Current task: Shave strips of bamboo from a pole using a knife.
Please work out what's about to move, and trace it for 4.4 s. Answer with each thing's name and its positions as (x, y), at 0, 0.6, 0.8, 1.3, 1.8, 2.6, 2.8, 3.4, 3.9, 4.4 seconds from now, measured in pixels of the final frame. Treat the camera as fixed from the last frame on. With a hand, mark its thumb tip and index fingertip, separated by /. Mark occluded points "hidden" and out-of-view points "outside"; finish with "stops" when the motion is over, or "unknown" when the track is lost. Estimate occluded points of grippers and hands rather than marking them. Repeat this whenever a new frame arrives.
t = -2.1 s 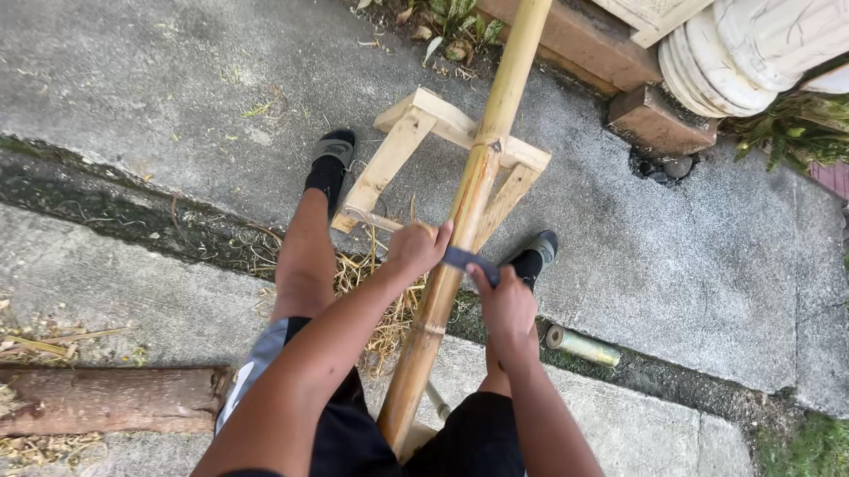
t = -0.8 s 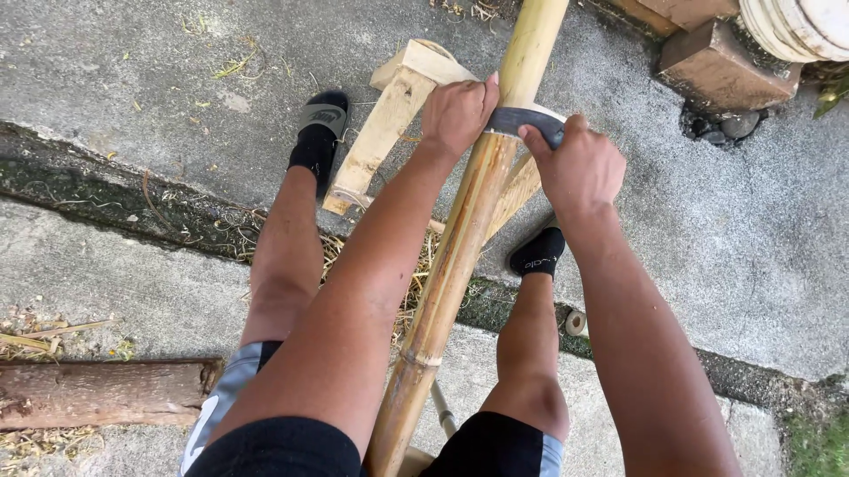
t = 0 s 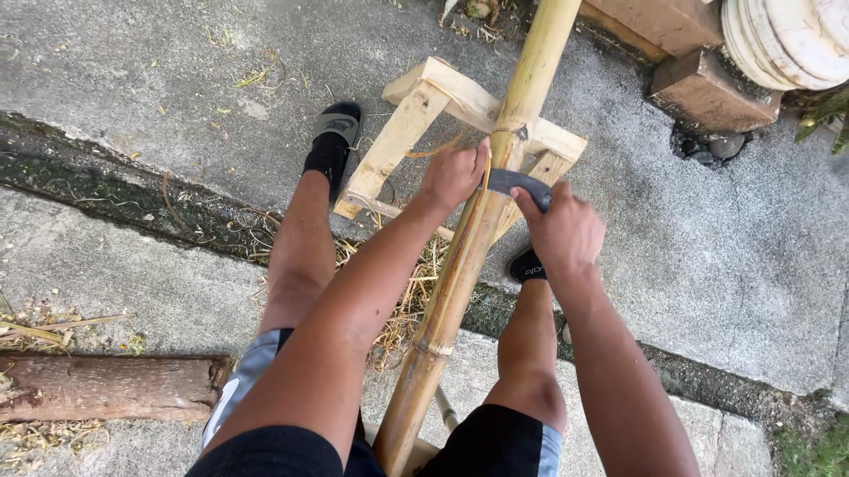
dark curved knife: (515, 183) (510, 217) (507, 227) (503, 245) (484, 288) (465, 345) (460, 353) (496, 230) (503, 172) (493, 244)
left hand: (487, 142)/(474, 171) (482, 171)/(470, 207) (479, 181)/(470, 213) (474, 197)/(463, 233) (453, 239)/(448, 273) (434, 296)/(427, 330) (433, 305)/(425, 341) (475, 183)/(466, 218) (479, 129)/(467, 158) (469, 202)/(458, 232)
right hand: (514, 192)/(554, 208) (511, 227)/(550, 247) (509, 238)/(547, 258) (503, 258)/(542, 282) (483, 302)/(523, 320) (470, 360)/(504, 381) (465, 365)/(500, 387) (504, 241)/(539, 260) (507, 179)/(548, 199) (500, 256)/(536, 275)

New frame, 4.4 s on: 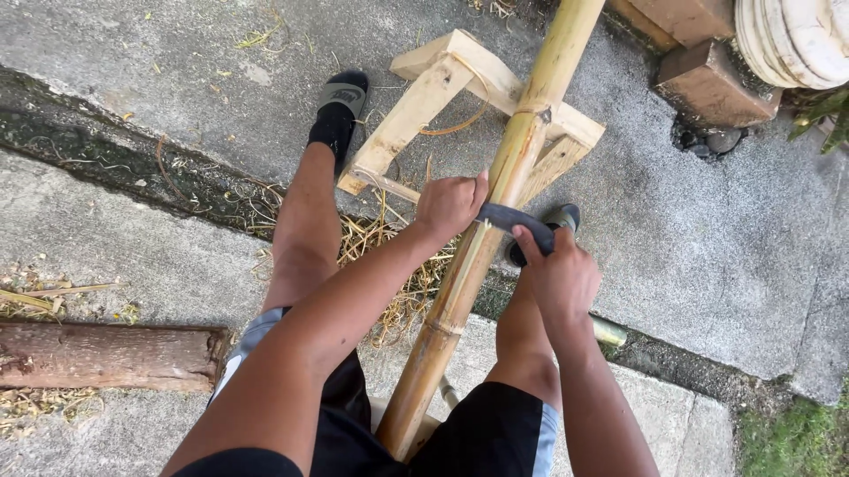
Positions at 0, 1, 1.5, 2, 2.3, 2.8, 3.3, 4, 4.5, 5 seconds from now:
dark curved knife: (509, 220) (475, 314) (466, 305) (461, 331) (481, 281) (532, 118) (534, 100) (526, 136) (519, 163) (508, 202)
left hand: (487, 176)/(472, 206) (444, 268)/(433, 300) (442, 265)/(430, 293) (433, 284)/(419, 316) (463, 233)/(447, 262) (507, 76)/(491, 112) (509, 59)/(492, 79) (500, 97)/(488, 124) (492, 125)/(482, 152) (480, 164)/(471, 193)
right hand: (517, 232)/(552, 253) (480, 326)/(512, 348) (476, 321)/(507, 343) (468, 339)/(498, 360) (489, 299)/(518, 320) (543, 130)/(580, 151) (541, 109)/(585, 125) (535, 147)/(575, 165) (527, 177)/(566, 196) (517, 215)/(554, 234)

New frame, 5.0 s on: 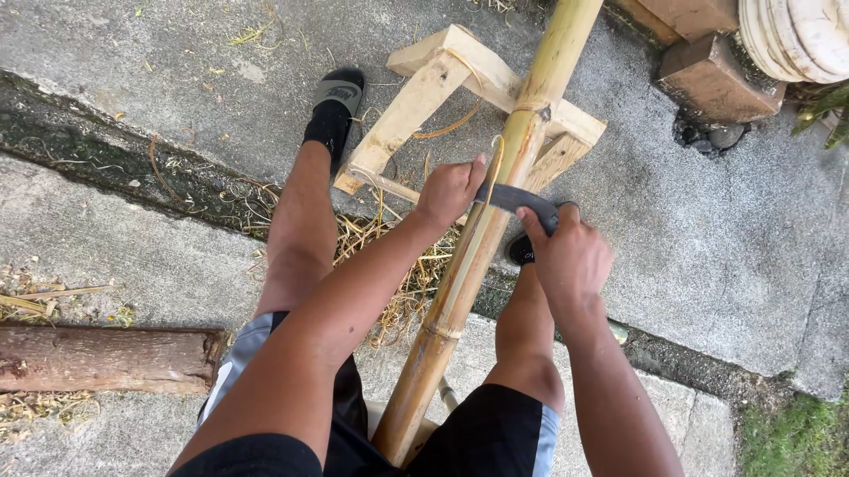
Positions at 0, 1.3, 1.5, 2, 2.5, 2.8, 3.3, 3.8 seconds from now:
dark curved knife: (512, 199) (457, 321) (460, 314) (468, 292) (538, 122) (541, 97) (530, 115) (531, 124)
left hand: (484, 159)/(474, 188) (430, 281)/(418, 309) (432, 270)/(419, 298) (447, 247)/(434, 277) (500, 117)/(502, 112) (492, 110)/(507, 78) (476, 133)/(496, 96) (477, 140)/(497, 103)
right hand: (521, 212)/(559, 232) (467, 337)/(502, 355) (468, 328)/(504, 344) (481, 310)/(512, 323) (556, 140)/(588, 147) (552, 113)/(585, 117) (541, 128)/(575, 133) (543, 139)/(574, 145)

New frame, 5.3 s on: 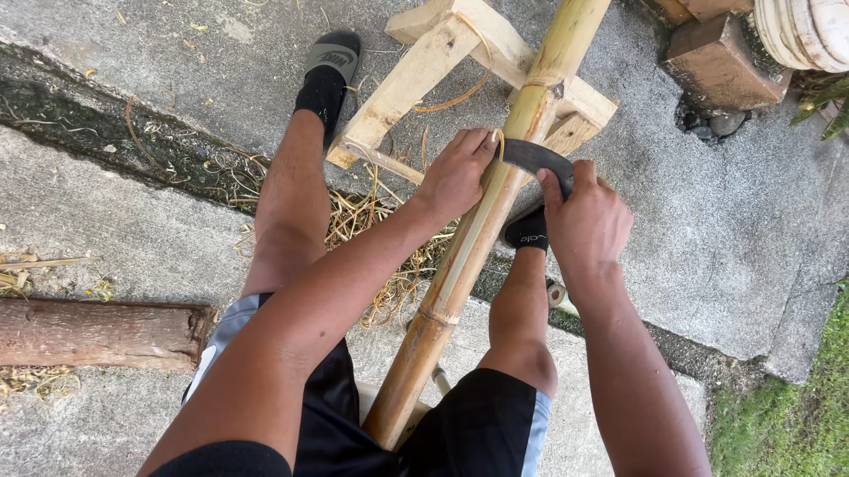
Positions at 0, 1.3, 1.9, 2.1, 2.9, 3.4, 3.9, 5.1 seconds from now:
dark curved knife: (532, 156) (511, 201) (498, 224) (494, 229) (474, 270) (457, 302) (497, 232) (516, 159)
left hand: (482, 163)/(494, 132) (457, 210)/(474, 173) (446, 239)/(460, 198) (441, 243)/(458, 203) (424, 289)/(439, 247) (406, 326)/(423, 279) (444, 262)/(457, 207) (466, 178)/(479, 136)
right hand: (543, 173)/(573, 177) (524, 219)/(556, 216) (508, 242)/(538, 240) (505, 247)/(538, 244) (486, 288)/(516, 289) (467, 320)/(497, 314) (507, 249)/(536, 257) (526, 173)/(556, 176)

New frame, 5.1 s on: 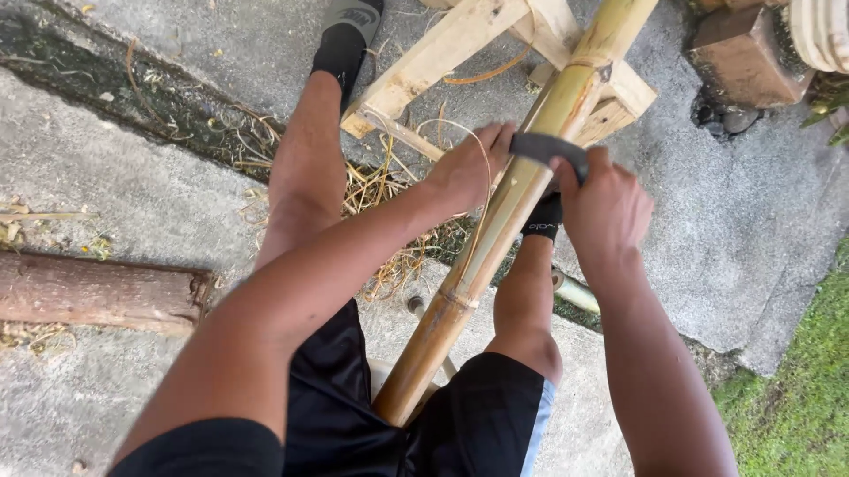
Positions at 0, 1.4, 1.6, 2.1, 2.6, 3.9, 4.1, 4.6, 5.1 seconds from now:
dark curved knife: (544, 148) (529, 162) (526, 186) (517, 184) (517, 173) (509, 210) (521, 185) (512, 208) (497, 230)
left hand: (487, 162)/(506, 120) (467, 191)/(490, 134) (459, 209)/(488, 162) (453, 210)/(477, 159) (455, 200)/(476, 153) (437, 235)/(471, 188) (461, 212)/(485, 162) (448, 229)/(471, 189) (427, 257)/(457, 210)
right hand: (555, 163)/(585, 170) (540, 177)/(572, 185) (539, 201)/(573, 198) (528, 199)/(559, 204) (528, 188)/(557, 188) (519, 225)/(552, 229) (531, 198)/(560, 205) (522, 224)/(551, 223) (508, 244)/(538, 250)

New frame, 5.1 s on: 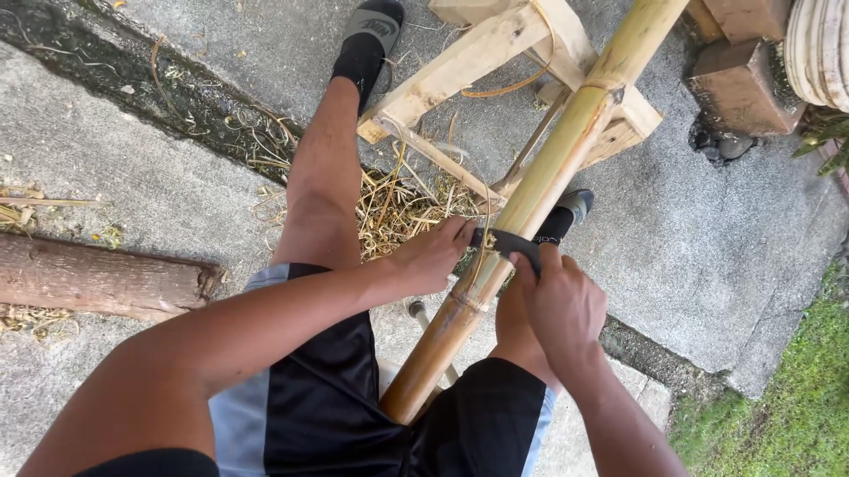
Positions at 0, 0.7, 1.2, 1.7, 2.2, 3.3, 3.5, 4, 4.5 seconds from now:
dark curved knife: (504, 242) (503, 229) (479, 281) (486, 281) (504, 245) (518, 201) (505, 237) (490, 255) (494, 259)
left hand: (433, 265)/(465, 221) (445, 254)/(470, 205) (417, 317)/(447, 259) (427, 309)/(451, 265) (452, 272)/(475, 220) (471, 242)/(486, 184) (453, 269)/(472, 215) (448, 294)/(460, 238) (442, 292)/(462, 240)
right hand: (516, 257)/(544, 265) (510, 244)/(538, 256) (488, 298)/(513, 299) (492, 294)/(518, 299) (514, 259)/(538, 265) (527, 212)/(554, 221) (512, 249)/(540, 255) (498, 268)/(525, 270) (500, 271)/(529, 272)

